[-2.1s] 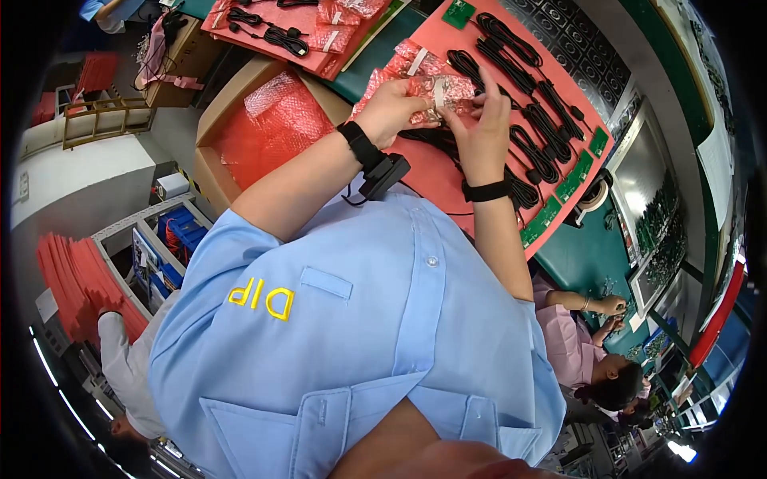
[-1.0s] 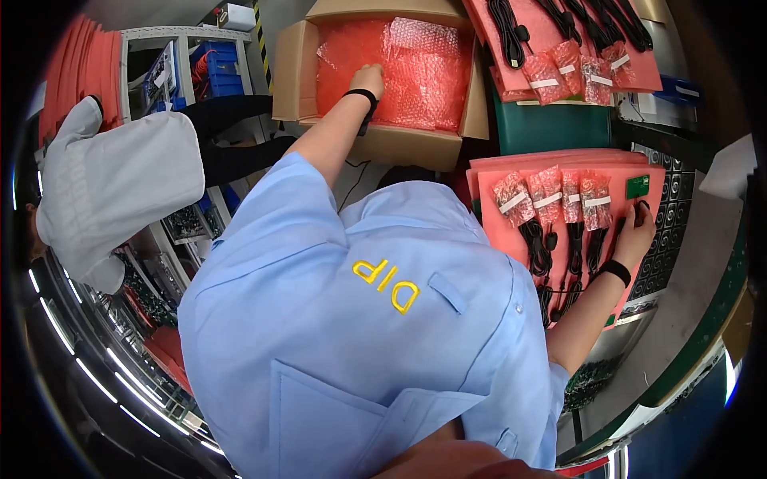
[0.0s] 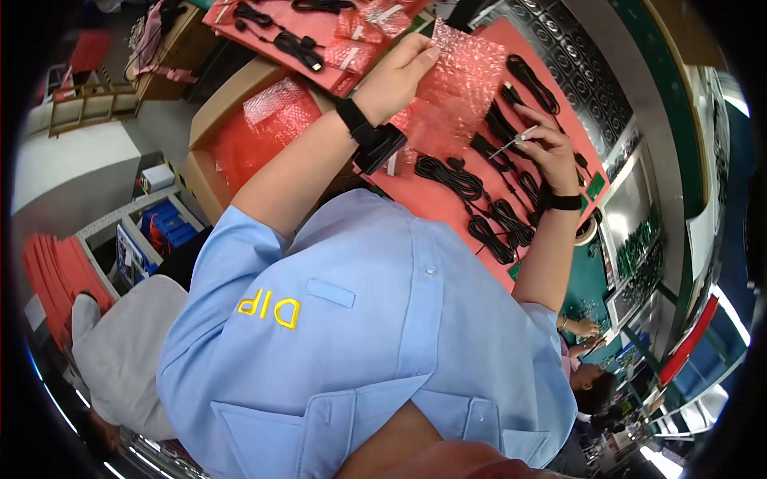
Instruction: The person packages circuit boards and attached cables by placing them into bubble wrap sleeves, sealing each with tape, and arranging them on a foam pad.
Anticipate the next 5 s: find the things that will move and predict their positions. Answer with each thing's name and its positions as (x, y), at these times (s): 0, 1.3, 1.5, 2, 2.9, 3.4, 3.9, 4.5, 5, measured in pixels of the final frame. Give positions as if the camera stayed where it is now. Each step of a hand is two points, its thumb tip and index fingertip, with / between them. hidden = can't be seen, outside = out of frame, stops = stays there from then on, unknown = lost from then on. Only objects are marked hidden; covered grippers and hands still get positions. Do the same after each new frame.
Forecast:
green circuit board with black cable: (505, 147) (481, 102) (483, 100) (482, 100) (484, 117) (456, 81) (444, 69) (445, 75) (487, 112)
pink bubble wrap sleeve: (455, 86) (474, 102) (475, 101) (475, 102) (481, 115) (454, 80) (443, 68) (444, 75) (486, 111)
strip of white tape: hidden hidden hidden hidden hidden hidden hidden (568, 263) (490, 118)
left hand: (432, 51)/(432, 51) (470, 78)/(488, 90) (471, 78)/(487, 86) (475, 92)/(486, 92) (482, 96)/(495, 95) (462, 81)/(472, 78) (454, 67)/(454, 66) (453, 76)/(454, 69) (476, 115)/(483, 101)
right hand: (523, 140)/(524, 133) (496, 112)/(495, 109) (494, 109)/(493, 107) (492, 138)/(502, 114) (497, 123)/(493, 110) (559, 205)/(564, 193) (568, 241)/(561, 239) (565, 265)/(564, 264) (495, 128)/(519, 111)

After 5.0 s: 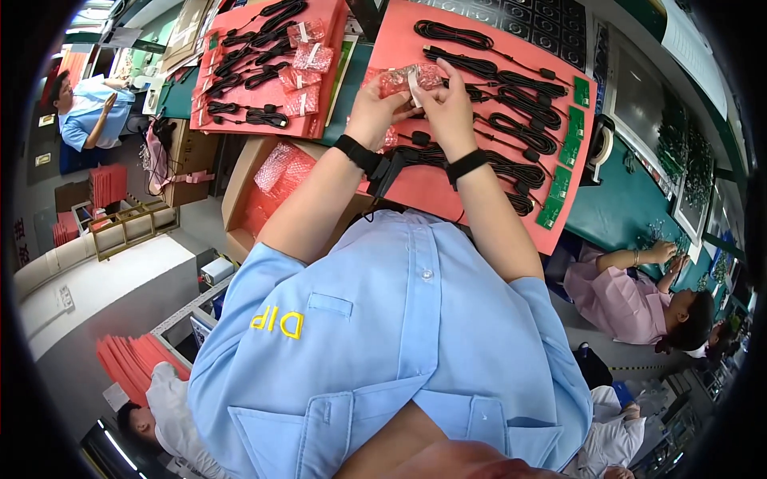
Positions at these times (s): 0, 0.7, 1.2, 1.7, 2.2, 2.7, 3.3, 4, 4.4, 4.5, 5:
green circuit board with black cable: (410, 84) (404, 86) (409, 90) (405, 47) (393, 60) stops
pink bubble wrap sleeve: (410, 84) (404, 86) (409, 90) (405, 47) (391, 60) stops
strip of white tape: (415, 86) (401, 86) (407, 87) (402, 46) (395, 60) stops
green circuit board with black cable: (581, 91) (581, 91) (581, 91) (581, 91) (581, 91) (581, 91) (581, 91) (581, 91) (572, 90) (575, 93) (568, 107)
pink bubble wrap sleeve: hidden hidden hidden hidden hidden (306, 190) (265, 123) (486, 138) (522, 148) (537, 161) (559, 128)
left hand: (405, 92)/(405, 78) (397, 66)/(403, 69) (400, 65)/(412, 76) (329, 52)/(335, 48) (281, 221)/(279, 221) (296, 199)/(296, 192) (287, 146)/(272, 141) (488, 134)/(491, 124) (526, 136)/(533, 133) (539, 143)/(546, 138) (555, 111)/(564, 108)
right hand: (420, 92)/(439, 65) (409, 99)/(439, 72) (413, 104)/(429, 63) (406, 58)/(411, 36) (400, 74)/(409, 42) (367, 97)/(362, 77) (364, 137)/(354, 102) (585, 99)/(591, 88) (572, 94)/(582, 76) (579, 90)/(587, 78) (576, 92)/(574, 90)

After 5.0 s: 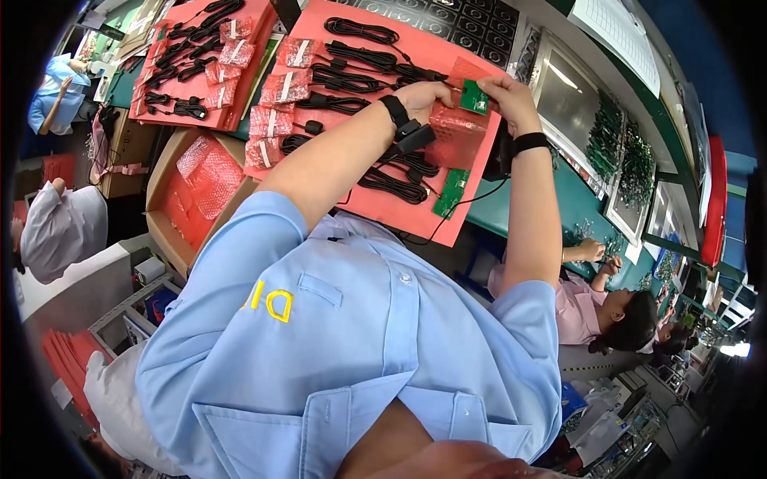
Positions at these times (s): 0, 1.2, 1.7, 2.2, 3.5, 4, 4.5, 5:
green circuit board with black cable: (475, 97) (479, 106) (459, 113) (459, 115) (450, 123) (466, 108) (468, 112) (464, 115)
left hand: (456, 99)/(467, 97) (478, 102)/(483, 103) (453, 103)/(460, 107) (453, 107)/(464, 113) (442, 103)/(459, 111) (450, 103)/(465, 117) (454, 98)/(463, 115) (473, 108)/(476, 116)
right hand: (482, 80)/(481, 80) (496, 111)/(497, 90) (485, 140)/(467, 123) (472, 144)/(453, 133) (478, 134)/(464, 123) (479, 110)/(474, 94) (488, 105)/(482, 97) (487, 134)/(473, 124)

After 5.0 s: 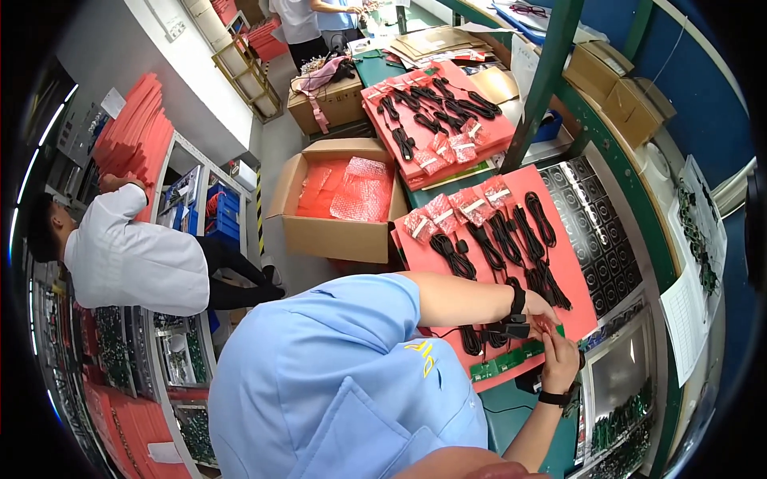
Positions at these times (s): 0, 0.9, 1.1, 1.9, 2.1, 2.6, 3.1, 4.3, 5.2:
green circuit board with black cable: (548, 326) (553, 333) (551, 332) (554, 333) (554, 331) (554, 335) (550, 334) (559, 334) (564, 331)
pink bubble wrap sleeve: (548, 326) (553, 333) (551, 332) (554, 333) (554, 331) (554, 335) (548, 332) (559, 334) (564, 331)
strip of white tape: hidden hidden (540, 378) (539, 361) (553, 337) (554, 334) (552, 337) (560, 337) (564, 334)
left hand: (557, 326)/(554, 333) (555, 331)/(552, 331) (552, 330)/(549, 330) (557, 330)/(554, 331) (557, 328)/(555, 331) (558, 326)/(555, 331) (556, 327)/(555, 331) (543, 288)/(542, 288) (333, 233)/(327, 227)
right hand: (550, 348)/(549, 334) (542, 385)/(537, 388) (539, 379)/(533, 378) (540, 364)/(555, 360) (548, 344)/(571, 351) (549, 346)/(569, 336) (553, 347)/(563, 335) (566, 347)/(570, 326) (551, 351)/(560, 331)

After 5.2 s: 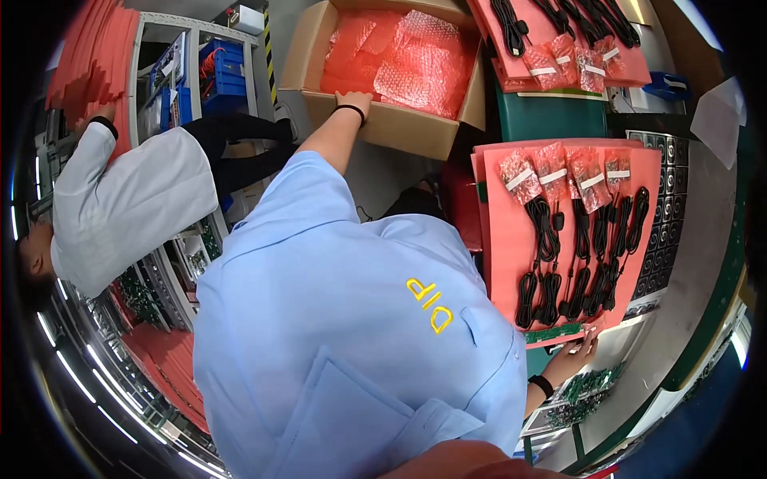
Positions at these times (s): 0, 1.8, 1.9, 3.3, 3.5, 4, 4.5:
green circuit board with black cable: (572, 329) (572, 329) (572, 329) (585, 319) (595, 331) (578, 338) (579, 333)
pink bubble wrap sleeve: hidden (540, 264) (547, 289) (545, 318) (545, 315) (556, 313) (569, 326)
open cardboard box of bubble wrap: (389, 72) (403, 87) stops
left hand: (372, 109)/(365, 99) (520, 271)/(547, 248) (526, 285)/(553, 266) (558, 313)/(556, 312) (557, 312)/(555, 309) (571, 302)/(570, 307) (582, 313)/(577, 315)
right hand: (580, 343)/(594, 330) (504, 331)/(530, 301) (513, 333)/(538, 305) (578, 319)/(592, 310) (593, 327)/(602, 323) (571, 341)/(578, 332) (571, 350)/(585, 342)

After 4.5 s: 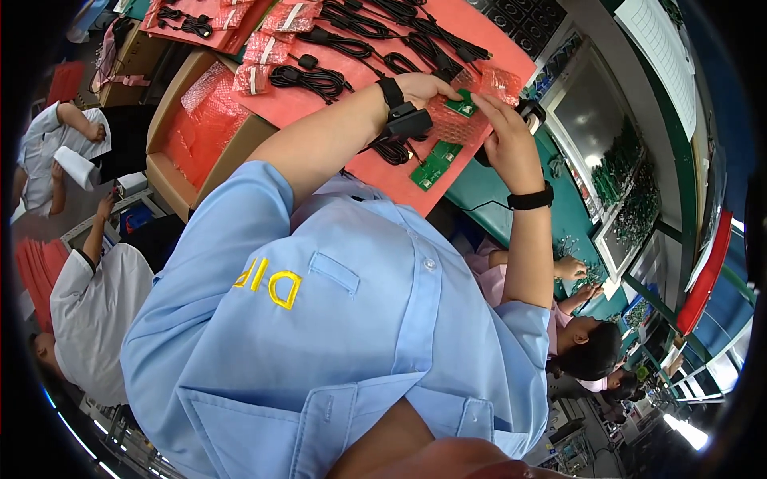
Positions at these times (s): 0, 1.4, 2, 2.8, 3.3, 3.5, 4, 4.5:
green circuit board with black cable: (463, 103) (464, 109) (466, 105) (469, 100) (471, 100) (473, 101) (501, 91) (504, 93)
pink bubble wrap sleeve: (455, 114) (464, 109) (465, 105) (469, 100) (471, 100) (473, 101) (501, 91) (504, 93)
strip of white tape: hidden hidden hidden (504, 151) (474, 100) (475, 101) (505, 96) (508, 94)
left hand: (460, 92)/(464, 101) (461, 86)/(470, 97) (467, 93)/(470, 99) (467, 92)/(471, 91) (461, 97)/(467, 95) (465, 97)/(470, 96) (473, 93)/(469, 85) (216, 123)/(211, 125)
right hand: (485, 127)/(478, 102) (492, 115)/(479, 101) (520, 161)/(517, 162) (505, 154)/(507, 145) (475, 114)/(512, 100) (471, 113)/(495, 83) (521, 99)/(512, 78) (521, 115)/(524, 94)

